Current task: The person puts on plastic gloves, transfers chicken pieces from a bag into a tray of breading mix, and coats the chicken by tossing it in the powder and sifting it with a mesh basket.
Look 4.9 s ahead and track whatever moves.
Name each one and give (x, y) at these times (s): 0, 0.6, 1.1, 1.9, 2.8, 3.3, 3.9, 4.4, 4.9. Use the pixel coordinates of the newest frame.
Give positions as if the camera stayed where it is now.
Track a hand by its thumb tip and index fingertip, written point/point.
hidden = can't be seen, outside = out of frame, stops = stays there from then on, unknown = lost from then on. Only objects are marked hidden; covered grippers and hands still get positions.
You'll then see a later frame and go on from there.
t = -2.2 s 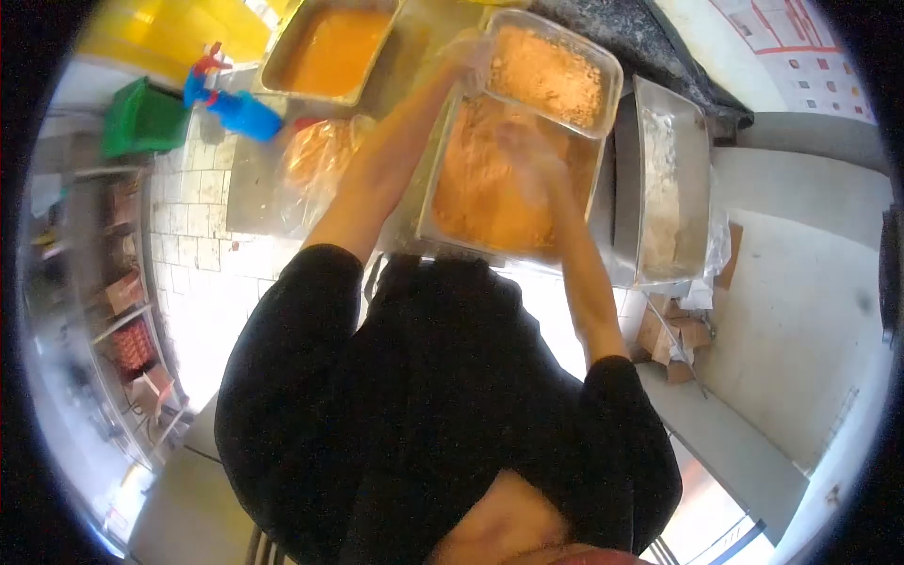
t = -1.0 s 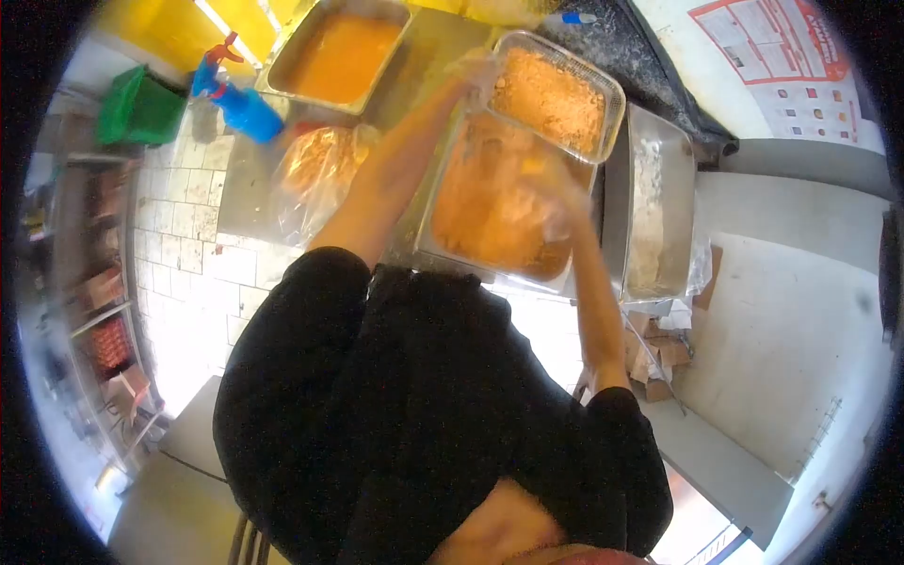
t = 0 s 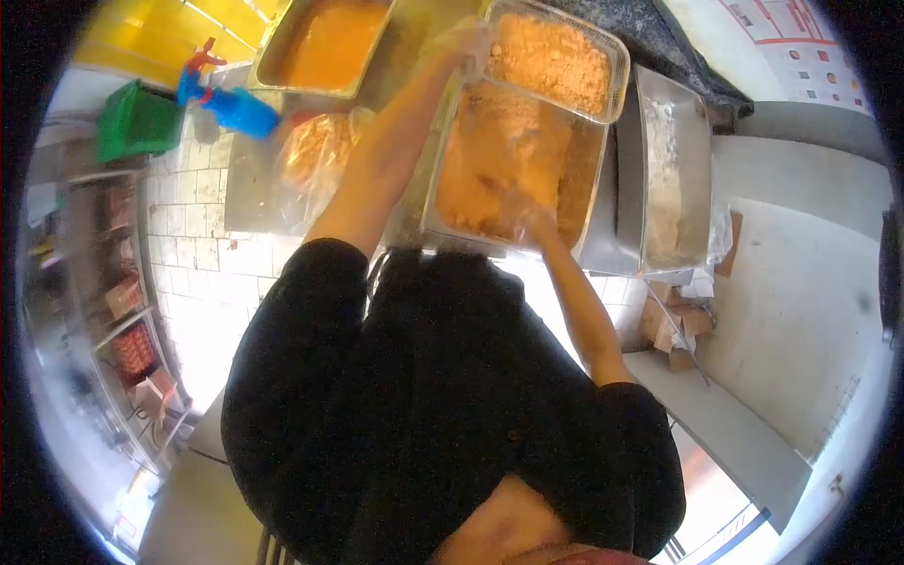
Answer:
metal mesh sifting basket: (552, 61) (552, 59) (550, 65) (555, 61) (549, 58) (549, 65) (543, 60) stops
left hand: (485, 59)/(491, 43) (488, 55)/(497, 32) (495, 47)/(492, 40) (488, 58)/(494, 45) (492, 51)/(496, 36) (479, 31)/(475, 26) (483, 59)/(476, 53) (458, 52)/(452, 52) (471, 45)/(467, 41)
right hand: (484, 219)/(486, 182) (552, 152)/(543, 144) (561, 137)/(562, 135) (468, 216)/(493, 180) (558, 101)/(558, 71) (534, 63)/(545, 38) (588, 89)/(599, 86) (558, 149)/(552, 160) (531, 172)/(532, 183)

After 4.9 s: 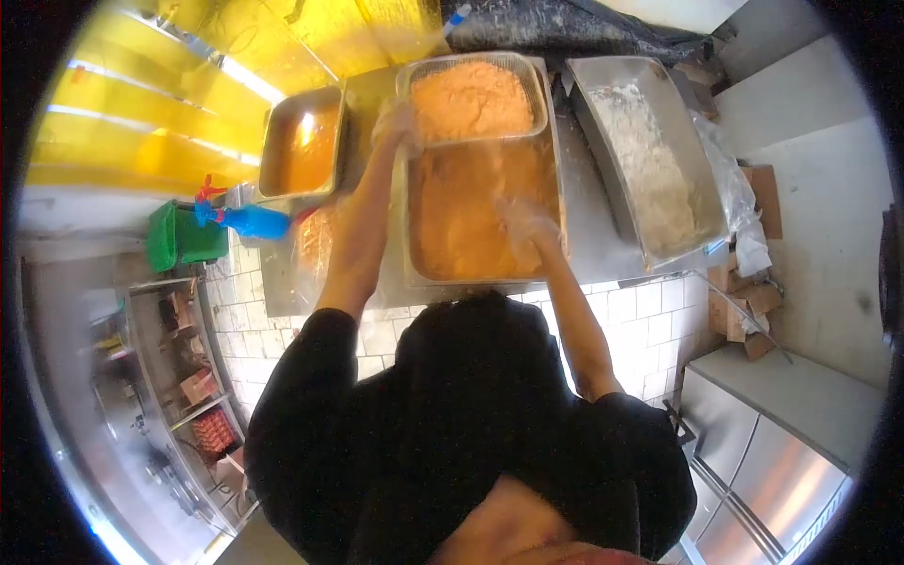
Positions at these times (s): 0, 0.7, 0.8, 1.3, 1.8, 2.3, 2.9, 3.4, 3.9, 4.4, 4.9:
right hand: (499, 206)/(508, 216) (532, 120)/(540, 121) (538, 116)/(544, 119) (538, 117)/(547, 121) (538, 113)/(546, 116) (534, 105)/(543, 109) (538, 105)/(547, 110) (541, 108)/(549, 113) (541, 113)/(549, 119) (544, 110)/(552, 116) (539, 106)/(547, 113)

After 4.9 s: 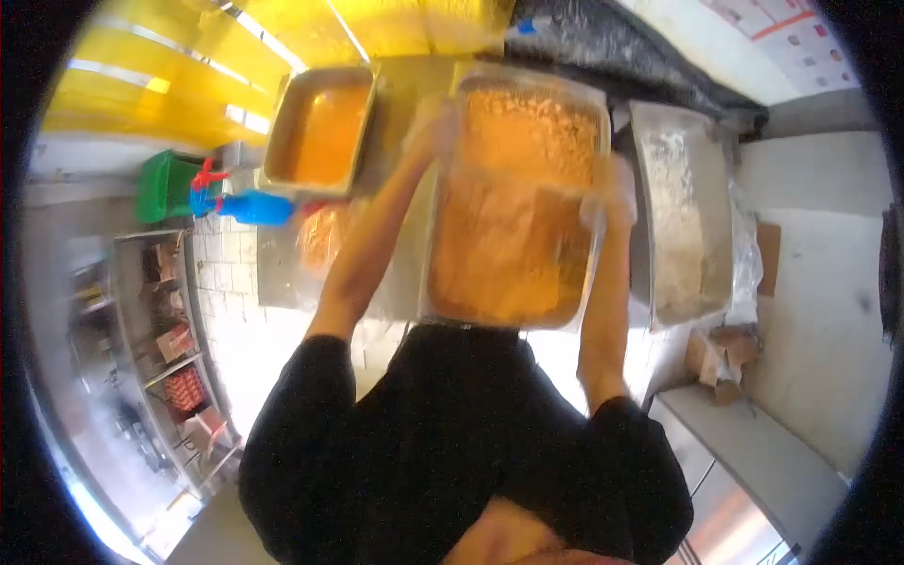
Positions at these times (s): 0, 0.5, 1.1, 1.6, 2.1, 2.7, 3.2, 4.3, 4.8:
left hand: (454, 103)/(450, 104) (455, 109)/(450, 112) (454, 110)/(451, 115) (452, 95)/(451, 99) (453, 110)/(447, 107) (457, 116)/(449, 113) (450, 117)/(443, 116) (444, 123)/(438, 121) (441, 118)/(435, 109)
right hand: (593, 152)/(598, 159) (594, 157)/(598, 163) (592, 156)/(595, 162) (586, 152)/(590, 156) (591, 156)/(595, 159) (597, 165)/(602, 166) (590, 164)/(596, 163) (590, 177)/(596, 172) (594, 178)/(602, 180)

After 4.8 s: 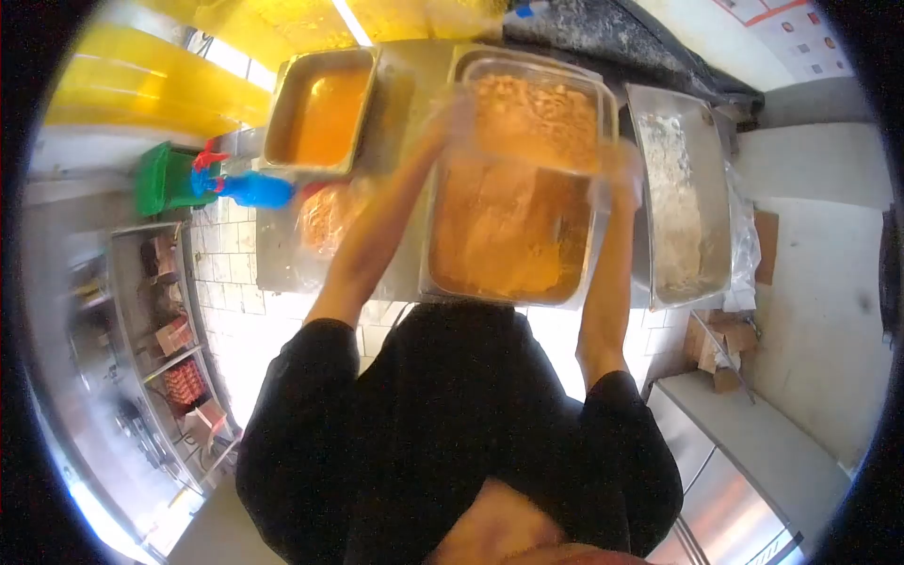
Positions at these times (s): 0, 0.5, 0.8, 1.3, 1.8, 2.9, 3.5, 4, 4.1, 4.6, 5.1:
metal mesh sifting basket: (538, 116) (538, 114) (536, 117) (535, 113) (534, 118) (527, 97) (528, 100) (531, 101) (531, 103) (531, 106) (523, 104)
left hand: (441, 98)/(434, 89) (458, 102)/(448, 104) (454, 101)/(447, 100) (456, 101)/(448, 99) (447, 89)/(446, 90) (455, 98)/(453, 93) (459, 99)/(456, 94) (463, 100)/(461, 91) (466, 100)/(461, 88) (460, 101)/(457, 92) (455, 98)/(452, 95)
right hand: (594, 155)/(601, 157) (593, 145)/(598, 152) (596, 143)/(600, 148) (594, 143)/(598, 145) (587, 143)/(593, 152) (456, 234)/(464, 215) (462, 254)/(462, 231) (510, 150)/(517, 118) (520, 127)/(520, 100) (515, 232)/(510, 213) (477, 265)/(484, 235)

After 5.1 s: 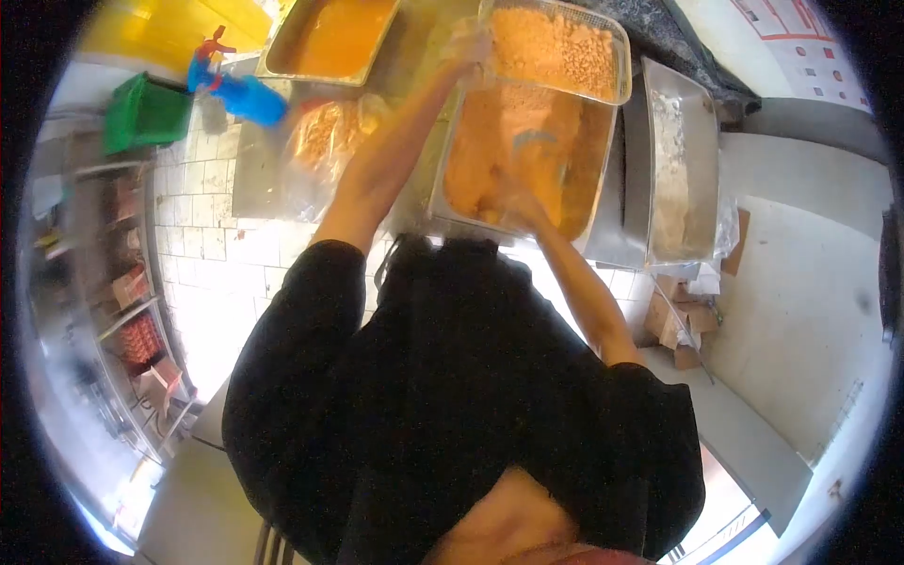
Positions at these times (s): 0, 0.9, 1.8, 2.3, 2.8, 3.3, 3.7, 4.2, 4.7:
right hand: (482, 199)/(490, 172) (569, 66)/(587, 52) (454, 184)/(457, 149) (476, 188)/(474, 170) (576, 67)/(565, 63) (538, 166)/(539, 161) (463, 187)/(473, 161) (447, 190)/(458, 161) (505, 172)/(504, 162)

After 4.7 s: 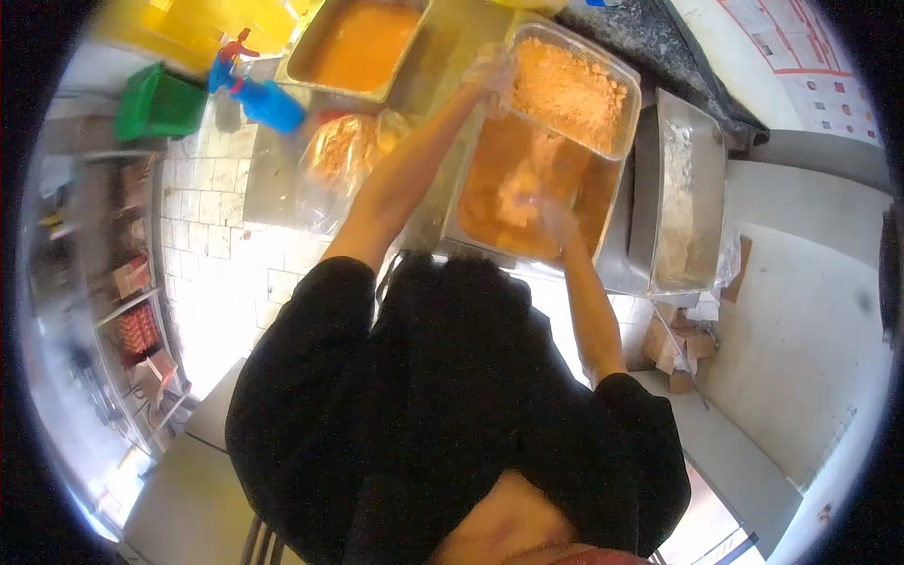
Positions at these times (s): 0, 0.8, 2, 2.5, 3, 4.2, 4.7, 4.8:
left hand: (516, 64)/(503, 57) (500, 59)/(500, 56) (503, 56)/(496, 46) (496, 53)/(490, 48) (496, 57)/(486, 45) (485, 58)/(483, 48) (506, 53)/(494, 48) (499, 55)/(488, 46)
right hand: (518, 199)/(518, 188) (623, 122)/(626, 111) (636, 126)/(632, 134) (635, 124)/(636, 128) stops

